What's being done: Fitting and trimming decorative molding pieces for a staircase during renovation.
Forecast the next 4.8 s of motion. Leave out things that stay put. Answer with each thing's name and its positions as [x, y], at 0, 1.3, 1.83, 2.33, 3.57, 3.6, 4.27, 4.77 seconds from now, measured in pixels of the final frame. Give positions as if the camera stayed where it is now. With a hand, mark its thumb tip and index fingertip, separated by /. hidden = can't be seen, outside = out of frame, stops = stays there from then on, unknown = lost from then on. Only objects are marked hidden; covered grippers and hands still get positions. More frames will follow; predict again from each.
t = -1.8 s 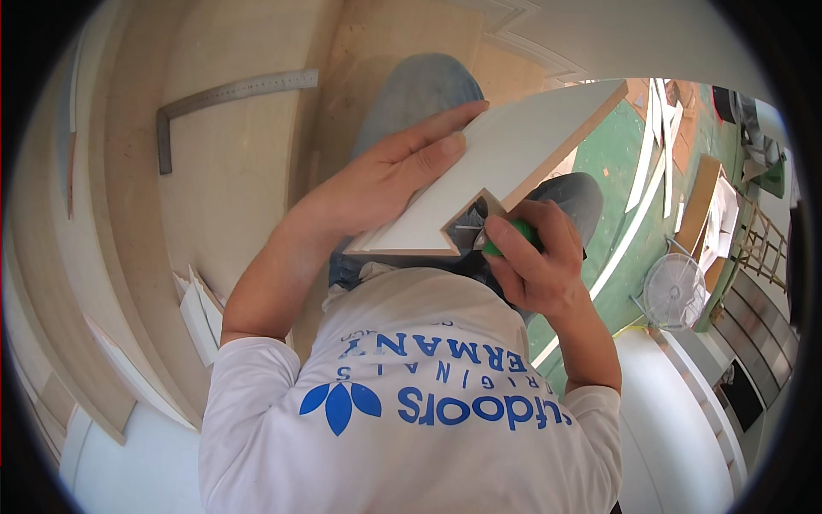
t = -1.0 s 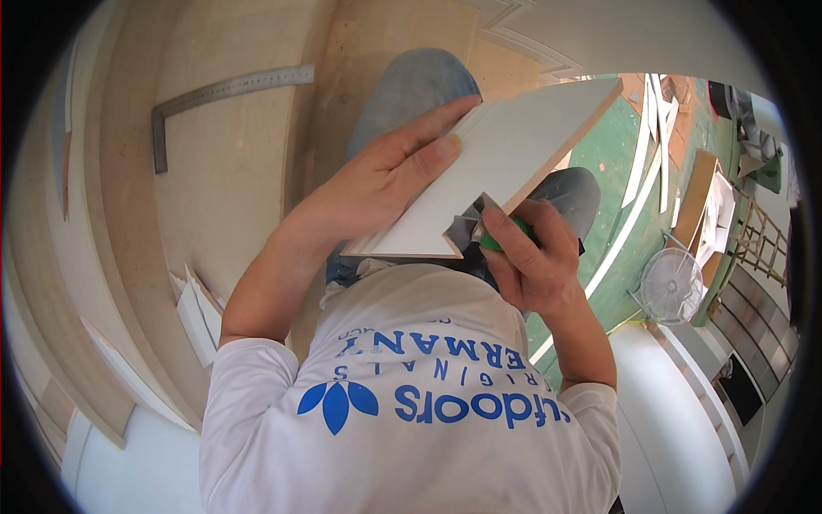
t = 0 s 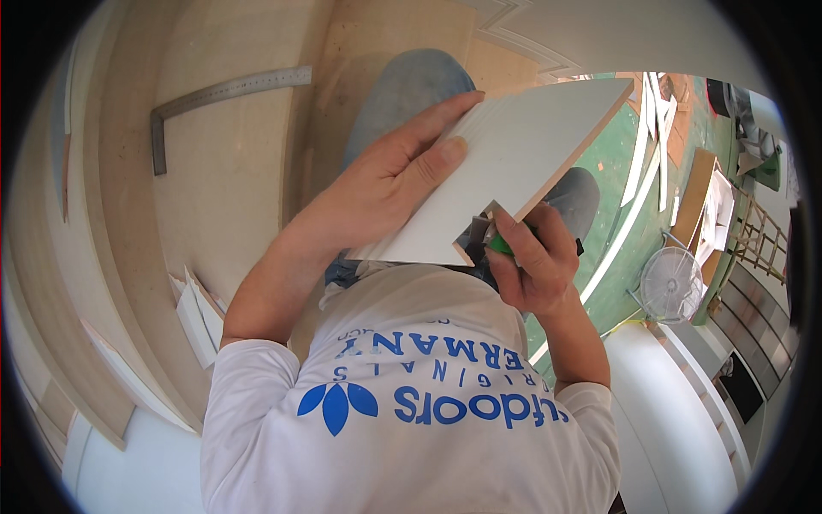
white notched molding piece: [493, 167] [494, 158] [498, 168] [505, 164] [511, 188] [511, 188] [515, 191] [512, 195]
green utility knife: [510, 239] [525, 233] [523, 231] [523, 249] [511, 263] [513, 263] [515, 265] [502, 277]
left hand: [459, 145]/[476, 106] [457, 134]/[470, 93] [464, 146]/[472, 98] [470, 140]/[487, 98] [483, 160]/[504, 123] [484, 160]/[505, 124] [489, 164]/[507, 125] [488, 169]/[505, 127]
right hand: [489, 243]/[488, 213] [525, 245]/[517, 193] [517, 236]/[510, 195] [510, 255]/[504, 222] [503, 276]/[490, 220] [505, 277]/[491, 220] [506, 281]/[488, 227] [494, 290]/[479, 239]

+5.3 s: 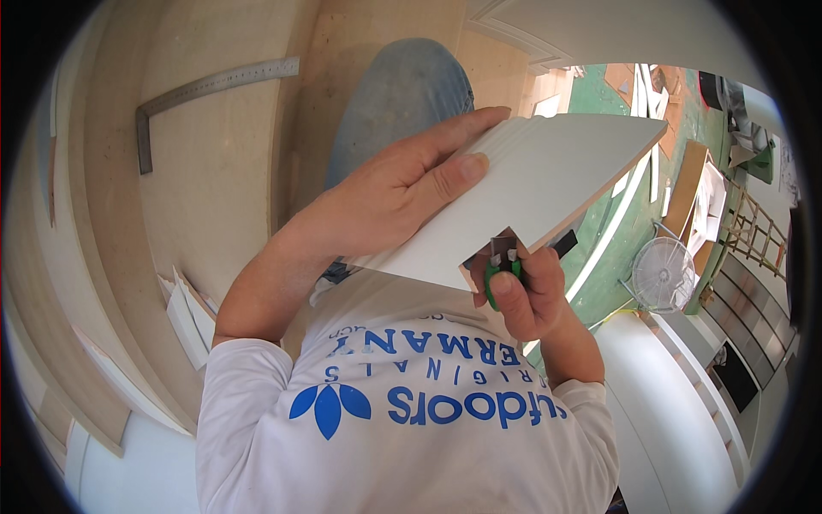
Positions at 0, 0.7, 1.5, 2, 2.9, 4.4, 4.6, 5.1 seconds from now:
green utility knife: [506, 266] [509, 269] [506, 270] [504, 275] [502, 278] [497, 286] [509, 274] [508, 273]
left hand: [484, 162]/[501, 121] [486, 163]/[504, 125] [484, 166]/[504, 127] [484, 170]/[502, 133] [488, 167]/[508, 132] [487, 168]/[510, 132] [488, 171]/[510, 136] [487, 168]/[509, 129]
right hand: [500, 281]/[493, 212] [492, 287]/[473, 240] [492, 283]/[483, 237] [493, 288]/[480, 252] [491, 296]/[482, 245] [481, 302]/[470, 258] [500, 294]/[487, 252] [500, 293]/[496, 239]

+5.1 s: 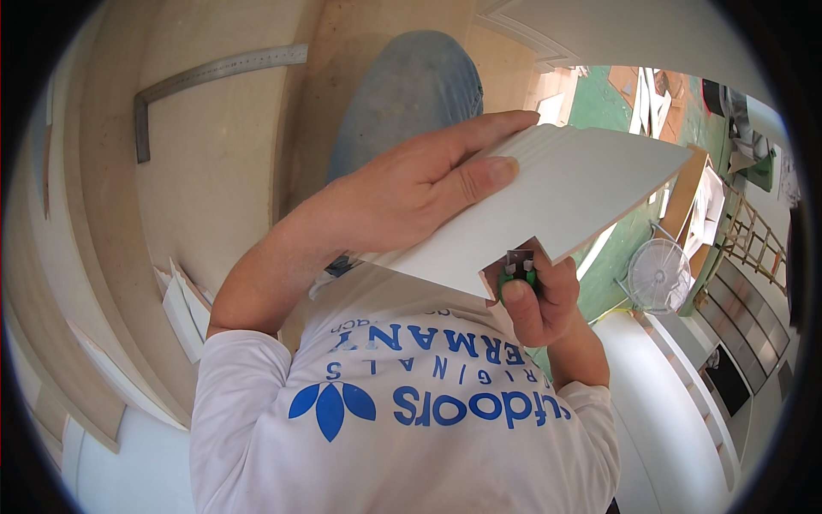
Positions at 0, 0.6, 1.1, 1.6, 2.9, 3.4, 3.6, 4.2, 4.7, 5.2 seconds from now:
white notched molding piece: [529, 200] [530, 204] [527, 204] [527, 202] [518, 208] [507, 140] [511, 145] [511, 164] [513, 168] [515, 170]
green utility knife: [519, 272] [510, 286] [511, 282] [516, 276] [497, 288] [544, 234] [535, 230] [515, 234] [522, 235] [521, 238]
left hand: [504, 166]/[524, 128] [507, 170]/[527, 131] [504, 169]/[524, 130] [505, 167]/[524, 128] [498, 174]/[519, 133] [486, 126]/[469, 57] [488, 137]/[473, 68] [488, 139]/[495, 99] [487, 147]/[497, 101] [486, 147]/[497, 101]
right hand: [510, 292]/[508, 238] [488, 299]/[483, 271] [501, 294]/[489, 246] [507, 292]/[501, 237] [485, 292]/[467, 261] [522, 243]/[534, 197] [514, 234]/[525, 195] [491, 235]/[499, 196] [498, 236]/[510, 193] [500, 236]/[510, 192]

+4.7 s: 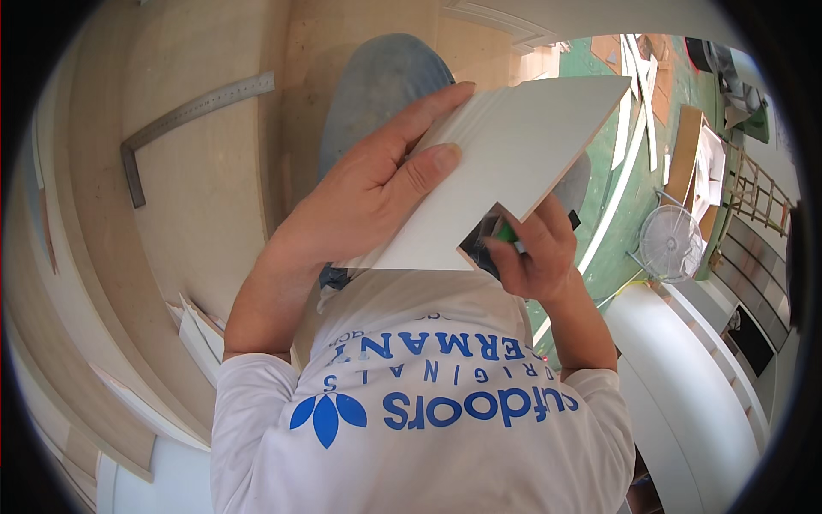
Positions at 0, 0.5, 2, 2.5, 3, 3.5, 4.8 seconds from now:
white notched molding piece: [487, 167] [489, 169] [490, 164] [492, 167] [492, 166] [488, 155] [505, 144]
green utility knife: [509, 233] [507, 236] [514, 228] [512, 232] [516, 226] [528, 224] [534, 218]
left hand: [454, 151]/[463, 99] [453, 152]/[462, 99] [457, 147]/[463, 95] [450, 150]/[460, 93] [452, 149]/[463, 93] [454, 141]/[459, 86] [494, 181]/[451, 69]
right hand: [486, 235]/[489, 193] [488, 235]/[488, 192] [491, 226]/[500, 183] [487, 236]/[493, 189] [491, 226]/[500, 180] [526, 232]/[512, 184] [509, 214]/[508, 178]

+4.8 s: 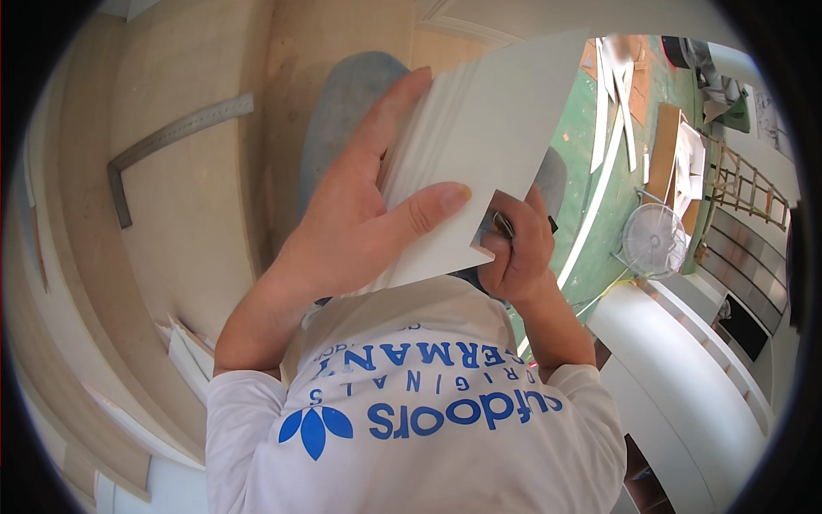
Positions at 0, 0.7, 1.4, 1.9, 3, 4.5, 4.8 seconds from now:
white notched molding piece: [471, 157] [476, 170] [481, 175] [484, 180] [463, 159] [473, 197] [475, 194]
green utility knife: [506, 226] [505, 229] [506, 233] [508, 237] [505, 239] [495, 263] [500, 263]
left hand: [461, 194]/[419, 87] [467, 211]/[429, 97] [470, 217]/[436, 100] [473, 224]/[439, 101] [451, 198]/[412, 86] [458, 214]/[450, 114] [459, 214]/[451, 110]
right hand: [482, 224]/[479, 189] [478, 233]/[485, 178] [483, 237]/[486, 183] [482, 239]/[487, 185] [501, 250]/[482, 213] [477, 273]/[458, 238] [477, 275]/[458, 235]

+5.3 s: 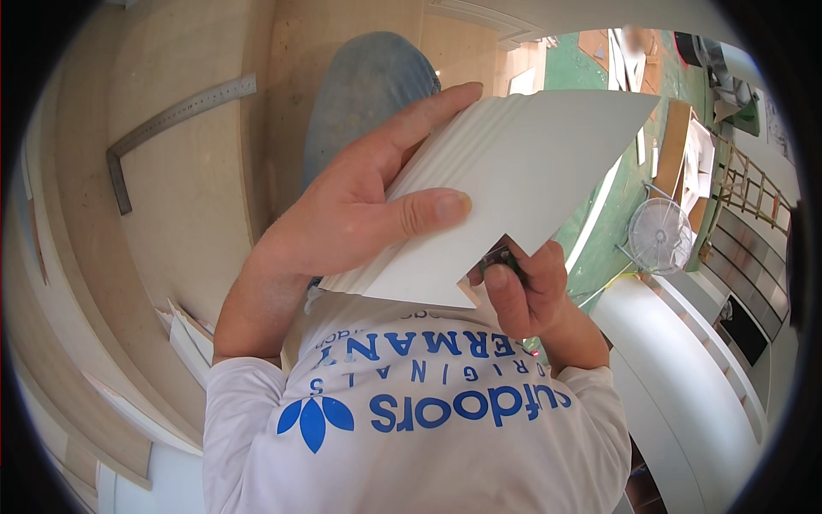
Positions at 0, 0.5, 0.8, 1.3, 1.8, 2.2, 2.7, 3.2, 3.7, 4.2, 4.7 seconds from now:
white notched molding piece: [489, 189] [491, 187] [487, 184] [490, 180] [492, 183] [492, 188] [490, 190] [491, 189] [495, 193] [449, 121] [466, 143]
green utility knife: [507, 260] [513, 257] [496, 266] [510, 257] [510, 257] [506, 263] [509, 263] [493, 276] [492, 276] [504, 226] [489, 210]
left hand: [478, 209]/[468, 98] [478, 206]/[468, 96] [474, 200]/[465, 97] [480, 199]/[470, 92] [478, 198]/[469, 93] [483, 205]/[469, 94] [480, 211]/[471, 96] [475, 205]/[471, 95] [481, 209]/[479, 98] [441, 146]/[415, 26] [448, 145]/[430, 67]
right hand: [491, 269]/[472, 226] [494, 267]/[477, 222] [481, 276]/[462, 234] [493, 266]/[477, 216] [491, 265]/[476, 217] [489, 271]/[470, 238] [491, 271]/[472, 231] [483, 280]/[460, 245] [482, 285]/[462, 253] [499, 229]/[481, 206] [467, 231]/[468, 182]

